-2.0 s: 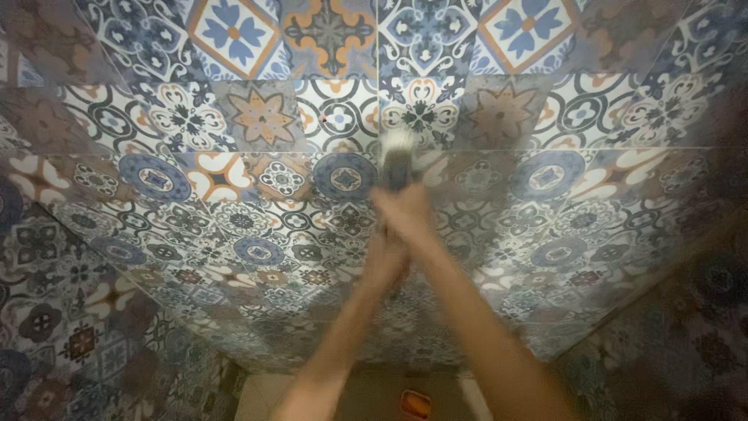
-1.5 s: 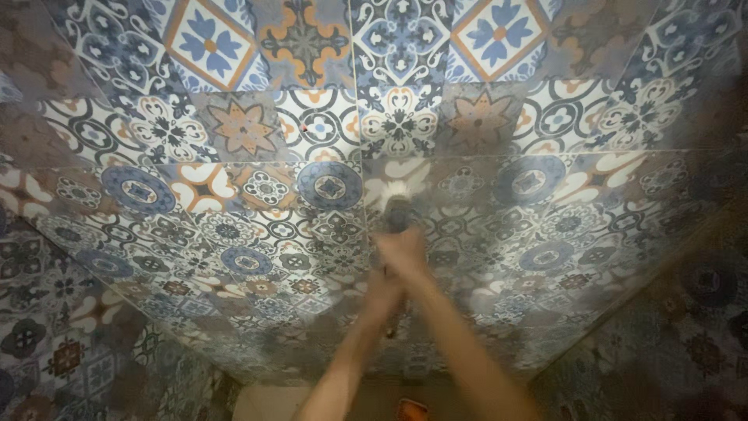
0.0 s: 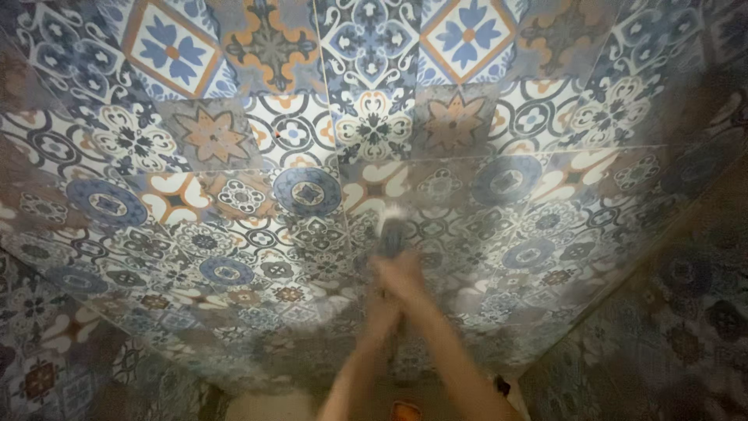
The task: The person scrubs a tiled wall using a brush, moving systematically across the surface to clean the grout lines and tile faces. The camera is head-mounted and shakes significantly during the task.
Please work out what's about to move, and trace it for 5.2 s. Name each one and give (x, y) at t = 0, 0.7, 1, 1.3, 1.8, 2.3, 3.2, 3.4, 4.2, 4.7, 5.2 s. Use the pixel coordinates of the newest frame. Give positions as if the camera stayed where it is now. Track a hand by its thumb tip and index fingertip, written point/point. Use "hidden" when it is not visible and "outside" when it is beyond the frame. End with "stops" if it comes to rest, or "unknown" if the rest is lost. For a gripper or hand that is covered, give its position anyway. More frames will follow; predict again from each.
white-bristled scrub brush with long handle: (393, 246) (391, 229) (392, 195) (387, 225) (398, 209) (396, 184) (375, 230) (358, 200) (440, 150) (414, 151) (410, 140)
left hand: (411, 283)/(401, 272) (404, 261)/(395, 258) (403, 231)/(402, 240) (400, 247)/(386, 248) (411, 243)/(403, 252) (410, 226)/(403, 233) (388, 264)/(378, 262) (377, 239)/(366, 249) (464, 195)/(452, 200) (431, 190)/(413, 185) (426, 185)/(422, 197)
right hand: (374, 260)/(379, 260) (372, 233)/(387, 237) (369, 202)/(378, 207) (364, 232)/(378, 243) (380, 220)/(389, 221) (373, 197)/(380, 208) (352, 236)/(357, 249) (336, 215)/(342, 226) (425, 167)/(429, 162) (391, 166)/(400, 173) (385, 157)/(388, 163)

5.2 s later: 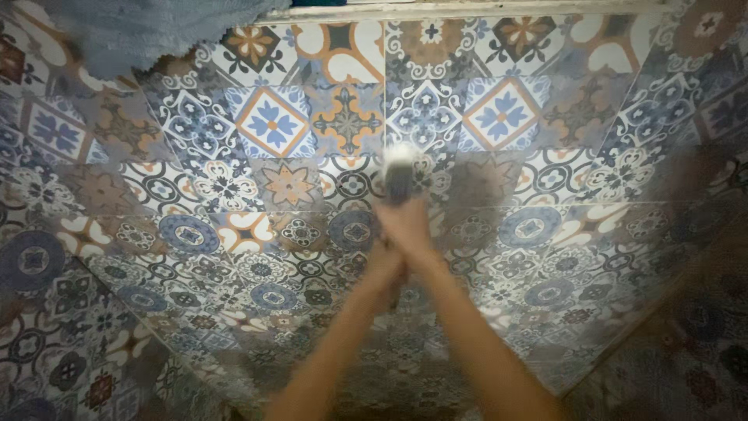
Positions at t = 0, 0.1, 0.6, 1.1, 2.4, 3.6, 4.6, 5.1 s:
white-bristled scrub brush with long handle: (399, 192) (393, 198) (404, 183) (390, 190) (343, 213) (296, 217) (23, 169) hidden
left hand: (411, 231)/(409, 240) (410, 233)/(407, 242) (417, 216)/(416, 215) (405, 223)/(406, 240) (353, 256)/(339, 251) (295, 186)/(298, 188) (53, 204)/(55, 206) unknown
right hand: (375, 205)/(378, 210) (371, 204)/(380, 212) (384, 198)/(395, 197) (365, 202)/(375, 214) (316, 227)/(332, 236) (273, 229)/(286, 223) outside/(71, 123) outside

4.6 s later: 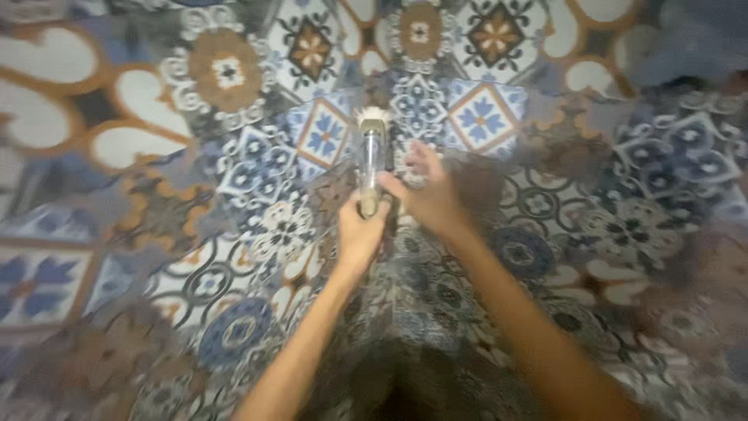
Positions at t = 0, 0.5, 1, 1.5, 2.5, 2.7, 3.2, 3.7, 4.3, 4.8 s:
white-bristled scrub brush with long handle: (370, 175) outside outside outside outside outside outside outside outside outside
left hand: (385, 204)/(381, 205) (25, 302)/outside outside outside outside outside outside outside outside outside
right hand: (379, 176)/(411, 143) (249, 226)/(252, 163) (75, 300)/(58, 168) (69, 301)/(51, 169) (62, 307)/(48, 178) (60, 305)/(47, 179) (57, 300)/(49, 175) (56, 302)/(44, 179) (58, 301)/(58, 178) (54, 306)/(57, 183)

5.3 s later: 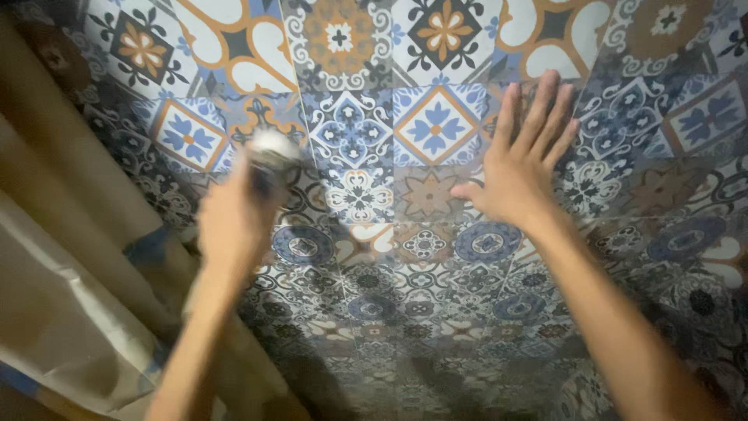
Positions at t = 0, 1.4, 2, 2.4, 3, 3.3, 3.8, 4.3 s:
white-bristled scrub brush with long handle: (259, 187) (289, 208) (241, 170) (361, 241) (407, 184) (383, 253) (427, 189) (373, 205)
left hand: (283, 182)/(243, 142) (307, 215)/(277, 176) (264, 171)/(222, 139) (385, 237)/(370, 210) (416, 185)/(397, 157) (409, 245)/(402, 215) (441, 193)/(431, 152) (392, 201)/(378, 175)
right hand: (453, 188)/(524, 92) (453, 200)/(523, 99) (456, 198)/(523, 103) (455, 195)/(527, 100) (461, 193)/(525, 98) (457, 197)/(530, 102) (483, 186)/(518, 102) (469, 201)/(510, 107)

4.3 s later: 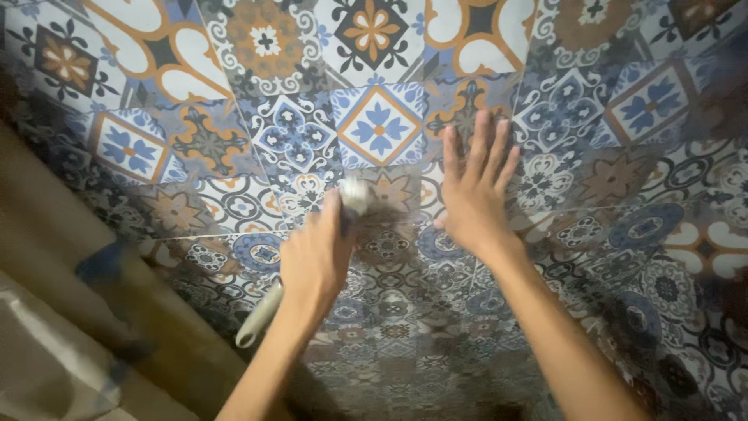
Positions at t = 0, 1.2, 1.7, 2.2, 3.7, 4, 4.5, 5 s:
white-bristled scrub brush with long handle: (331, 232) (354, 189) (285, 232) (378, 239) (336, 210) (407, 221) (326, 211) (390, 242)
left hand: (350, 226)/(333, 201) (368, 189)/(350, 154) (298, 217)/(282, 214) (402, 241)/(392, 213) (367, 202)/(341, 171) (429, 217)/(419, 181) (354, 212)/(323, 181) (412, 244)/(398, 203)
right hand: (429, 219)/(455, 127) (433, 213)/(444, 132) (437, 214)/(437, 141) (436, 223)/(442, 149) (570, 212)/(618, 105) (572, 215)/(620, 112) (572, 220)/(620, 115) (539, 242)/(562, 168)

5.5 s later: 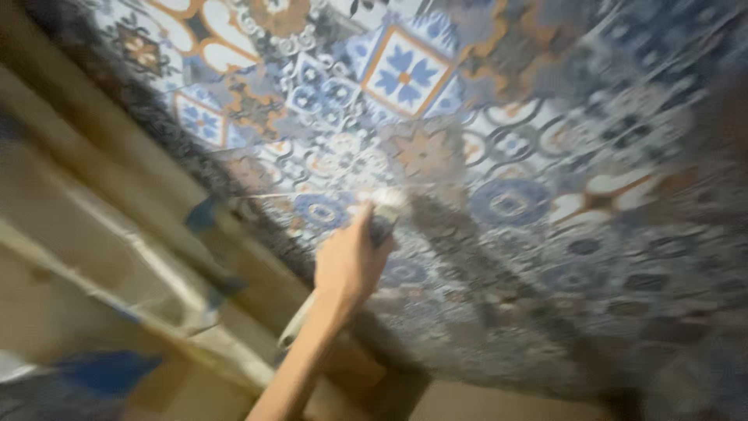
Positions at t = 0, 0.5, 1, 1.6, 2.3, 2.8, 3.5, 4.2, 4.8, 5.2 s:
white-bristled scrub brush with long handle: (368, 236) (333, 249) (394, 244) (487, 245) (573, 276) (551, 260) (569, 223) (576, 192) (617, 169) (568, 105)
left hand: (390, 243)/(370, 209) (354, 251)/(325, 217) (410, 217)/(368, 213) (431, 116)/(457, 57) (427, 124)/(464, 77) (428, 127)/(466, 80) (426, 134)/(463, 89) (422, 133)/(458, 86) (420, 133)/(456, 86) (421, 140)/(456, 91)
right hand: (539, 309)/(563, 259) (592, 337)/(621, 300) (405, 325)/(425, 279) (477, 271)/(472, 277) (569, 293)/(549, 325) (545, 286)/(533, 294) (563, 245)/(556, 254) (583, 214)/(575, 237) (622, 198)/(611, 233) (567, 138)/(560, 177)

